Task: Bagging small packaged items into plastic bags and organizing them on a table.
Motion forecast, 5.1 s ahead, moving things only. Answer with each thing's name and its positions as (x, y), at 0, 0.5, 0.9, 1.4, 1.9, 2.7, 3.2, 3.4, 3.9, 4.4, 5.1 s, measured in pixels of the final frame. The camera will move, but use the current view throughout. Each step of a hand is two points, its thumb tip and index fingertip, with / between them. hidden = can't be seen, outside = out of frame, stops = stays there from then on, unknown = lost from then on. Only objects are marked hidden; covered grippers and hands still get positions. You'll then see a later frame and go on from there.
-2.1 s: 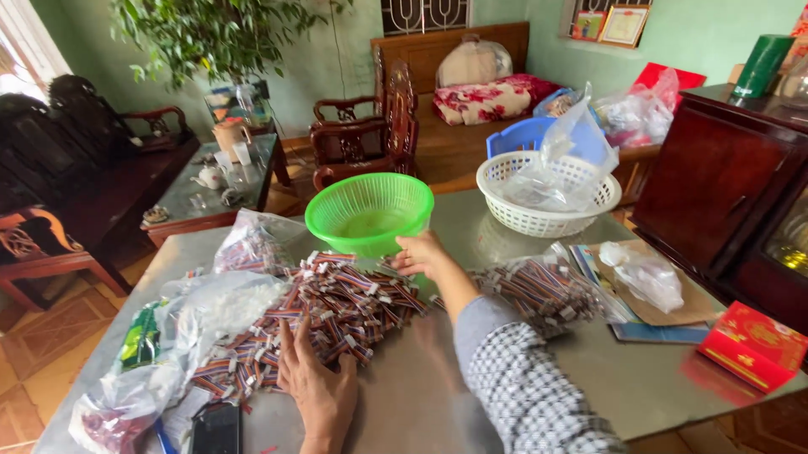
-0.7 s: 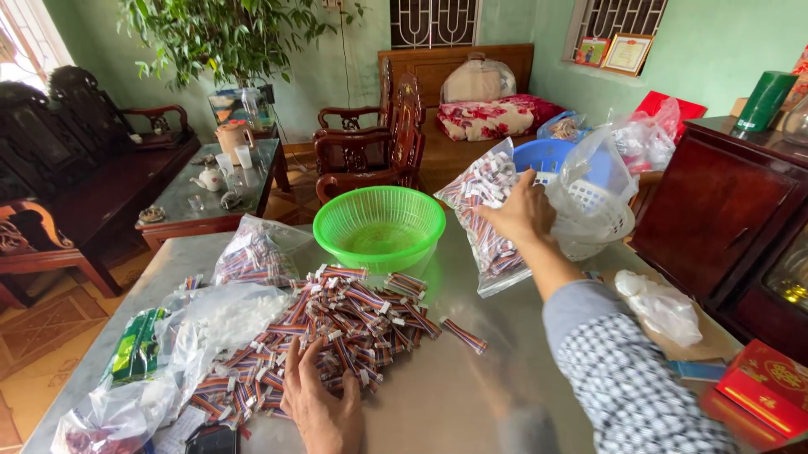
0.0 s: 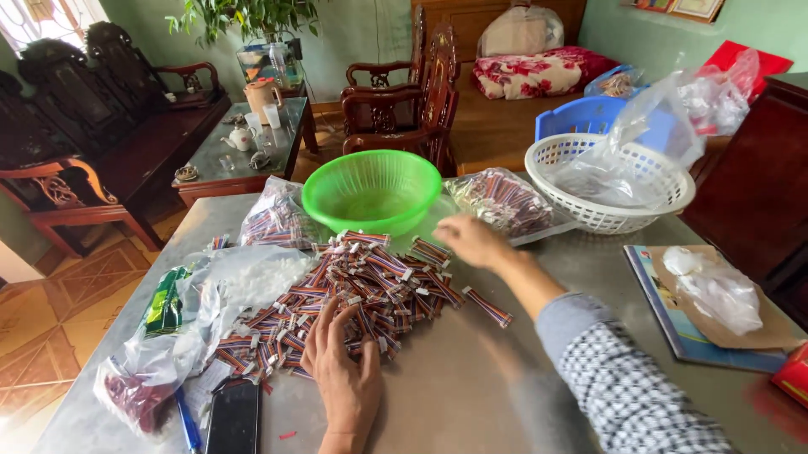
pile of ribbon cables: (357, 300) (342, 320) (364, 338) (376, 328) (375, 305) (393, 327) stops
black smartphone: (234, 417) (234, 417) (234, 417) (244, 427) (226, 451) outside stops
small clear bag of red pieces: (136, 391) (136, 391) (136, 391) (136, 391) (136, 391) (136, 391) (77, 388) (214, 387) (420, 412) (437, 400) (443, 392)
left hand: (368, 344)/(360, 309) (376, 343)/(337, 321) (282, 409)/(261, 372) (275, 435)/(242, 403) outside/(198, 431) (168, 419)/(83, 359) (108, 421)/(38, 383) (222, 445)/(158, 363) outside/(393, 377) (423, 401)/(409, 357) (445, 393)/(432, 346)
right hand: (435, 231)/(437, 225) (416, 279)/(417, 278) (494, 312)/(494, 286) (307, 447)/(297, 390) (352, 354)/(340, 331) (371, 438)/(368, 393) (384, 429)/(385, 386) (382, 433)/(374, 420) (449, 397)/(465, 420) (470, 404)/(442, 391) (451, 429)/(446, 415)

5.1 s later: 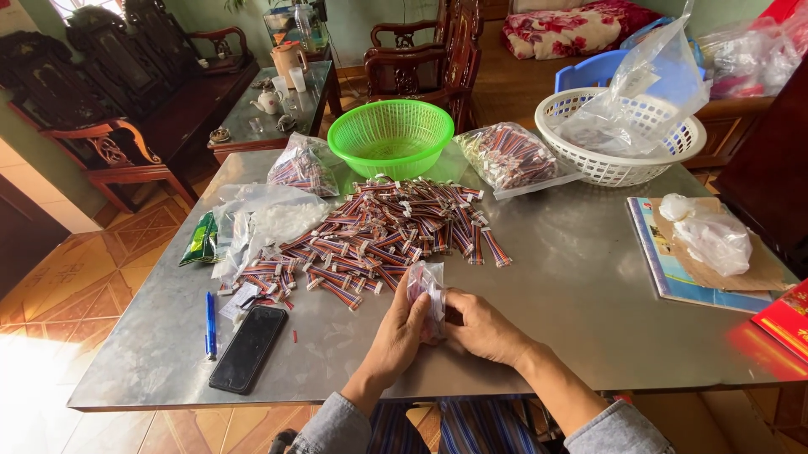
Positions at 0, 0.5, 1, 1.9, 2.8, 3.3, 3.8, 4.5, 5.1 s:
small clear bag of red pieces: (427, 303) (421, 301) (422, 299) (428, 304) (415, 302) (415, 303) (413, 303) (409, 303) (400, 297)
white paper slip: (436, 300) hidden hidden (437, 304) (457, 309) (476, 321) (496, 334) stops
heap of small red pieces: hidden hidden hidden hidden (466, 339) (461, 323) (455, 304) stops
left hand: (423, 295)/(418, 264) (424, 297)/(423, 269) (434, 297)/(415, 264) (413, 299)/(417, 270) (390, 299)/(395, 267) (393, 299)/(398, 269) (387, 297)/(391, 269) (384, 297)/(392, 269) (376, 288)/(384, 272)
right hand: (428, 326)/(425, 317) (434, 326)/(424, 330) (435, 323)/(420, 327) (451, 313)/(451, 317) (477, 290)/(469, 287) (430, 317)/(443, 308) (466, 302)/(472, 301) (436, 310)/(447, 306) (483, 287)/(481, 282)

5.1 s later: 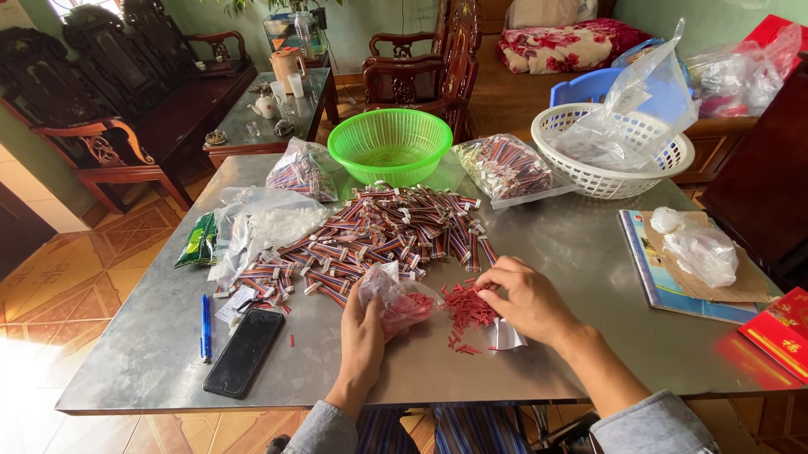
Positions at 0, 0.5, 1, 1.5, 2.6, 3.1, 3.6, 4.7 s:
small clear bag of red pieces: (400, 303) (388, 287) (386, 284) (148, 298) (180, 301) stops
white paper slip: (506, 335) (506, 325) (505, 311) (547, 304) (341, 322) hidden hidden hidden
small black tool with white tip: hidden hidden hidden hidden hidden (486, 320) (549, 326) (508, 244)
left hand: (376, 294)/(384, 279) (366, 280)/(374, 270) (369, 286)/(382, 285) (129, 296)/(114, 314) (254, 299)/(250, 303) (356, 330)/(355, 321) (315, 313)/(330, 311) (418, 299)/(419, 284)
right hand: (481, 294)/(479, 290) (498, 344)/(502, 315) (512, 316)/(508, 302) (548, 311)/(545, 289) (408, 338)/(410, 314) (484, 326)/(474, 324) (541, 328)/(529, 330) (497, 250)/(503, 232)

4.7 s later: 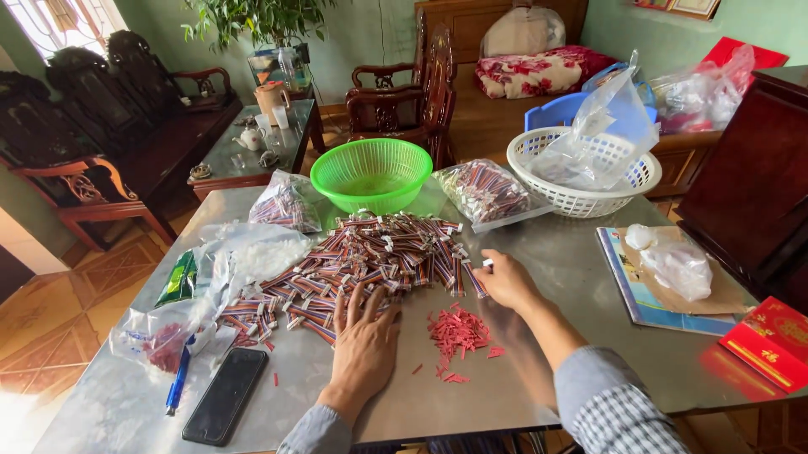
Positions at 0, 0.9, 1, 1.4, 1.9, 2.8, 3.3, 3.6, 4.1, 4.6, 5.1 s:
pile of ribbon cables: (366, 265) (340, 267) (343, 264) (345, 266) (334, 279) (342, 284) stops
small black tool with white tip: (487, 264) (407, 263) (427, 242) (434, 229) (413, 253) (499, 284) (497, 349) (427, 360) (477, 356) (458, 379) (466, 365)
ribbon cable with white connectors: hidden hidden hidden hidden hidden hidden hidden hidden (423, 337) (423, 359) (432, 356)
left hand: (399, 324)/(400, 309) (362, 340)/(365, 331) (376, 337)/(362, 309) (381, 355)/(337, 299) (379, 354)/(346, 338) (325, 330)/(343, 315) (339, 307)/(340, 300) (326, 312)/(329, 306) (407, 353)/(406, 344) (422, 360)/(424, 347) (419, 359)/(423, 351)
right hand: (476, 270)/(482, 252) (394, 270)/(402, 242) (409, 248)/(424, 229) (415, 227)/(428, 215) (404, 261)/(395, 236) (480, 300)/(476, 299) (478, 364)/(474, 358) (417, 372)/(422, 370) (441, 352)/(427, 341) (438, 362)/(428, 348) (451, 364)/(426, 333)

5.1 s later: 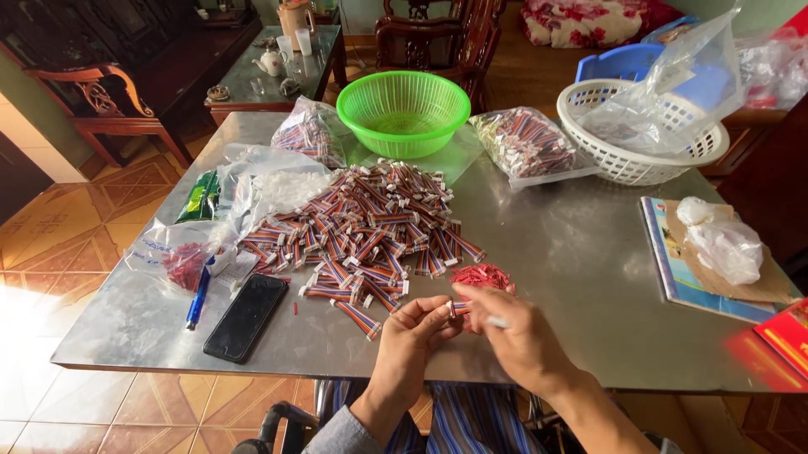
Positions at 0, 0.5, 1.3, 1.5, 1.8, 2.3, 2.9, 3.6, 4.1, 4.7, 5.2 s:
small black tool with white tip: (496, 322) (469, 323) hidden hidden hidden (549, 280) (532, 313) (512, 310) (498, 315) (486, 311) (524, 300)
ribbon cable with white connectors: (461, 308) (468, 308) (461, 310) (461, 313) (460, 315) (528, 270) (591, 277) stops
ribbon cable with white connectors: hidden hidden hidden hidden hidden hidden (360, 236) (480, 290) (475, 307) stops
left hand: (445, 309)/(449, 302) (450, 311)/(453, 302) (459, 319)/(460, 315) (458, 319)/(459, 314) (457, 320)/(459, 315) (380, 267)/(382, 265) (351, 248)/(349, 236) (451, 297)/(451, 282) (466, 308)/(470, 296) (462, 308)/(464, 297) (471, 315)/(473, 308)
right hand: (479, 318)/(458, 285) (471, 321)/(486, 340) (468, 320)/(479, 335) (466, 321)/(477, 336) (464, 320)/(476, 334) (538, 290)/(538, 285) (519, 319)/(516, 313) (485, 311)/(479, 299) (477, 318)/(473, 301) (493, 310)/(500, 328) (477, 317)/(488, 328)

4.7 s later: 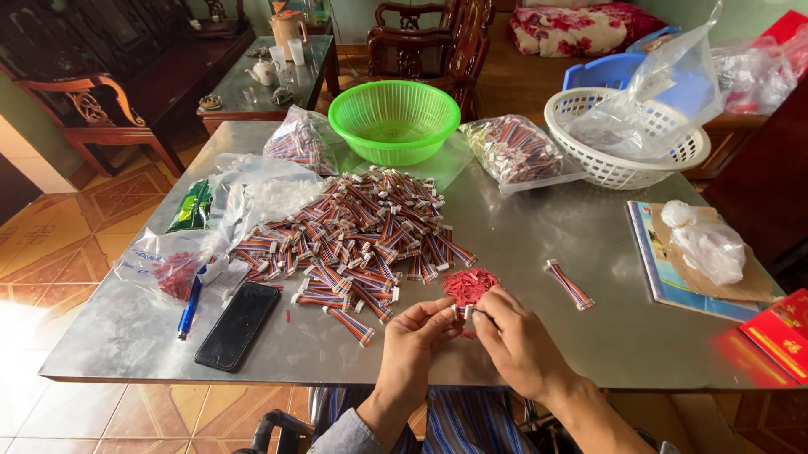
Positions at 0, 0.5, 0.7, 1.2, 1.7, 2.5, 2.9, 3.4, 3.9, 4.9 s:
small black tool with white tip: (473, 314) (511, 303) (524, 299) (554, 290) (532, 304) (547, 305) (552, 301) (481, 325) (480, 309) (544, 290)
ribbon cable with white connectors: (460, 310) (461, 312) (464, 309) (603, 280) (596, 281) stops
ribbon cable with white connectors: hidden hidden hidden hidden hidden hidden (382, 250) (465, 313) (464, 314) (527, 285)
left hand: (451, 312)/(453, 301) (459, 319)/(462, 311) (449, 311)/(450, 304) (344, 316)/(354, 299) (318, 309)/(325, 293) (401, 266)/(390, 264) (356, 246)/(375, 236) (453, 313)/(455, 298) (451, 314)/(453, 306) (378, 311)/(375, 293)
right hand: (480, 313)/(488, 331) (466, 320)/(477, 331) (457, 324)/(469, 307) (536, 297)/(536, 297) (534, 310)/(525, 300) (531, 308)/(522, 299) (533, 307)/(527, 292) (478, 325)/(467, 302) (466, 333)/(469, 314) (535, 299)/(550, 304)

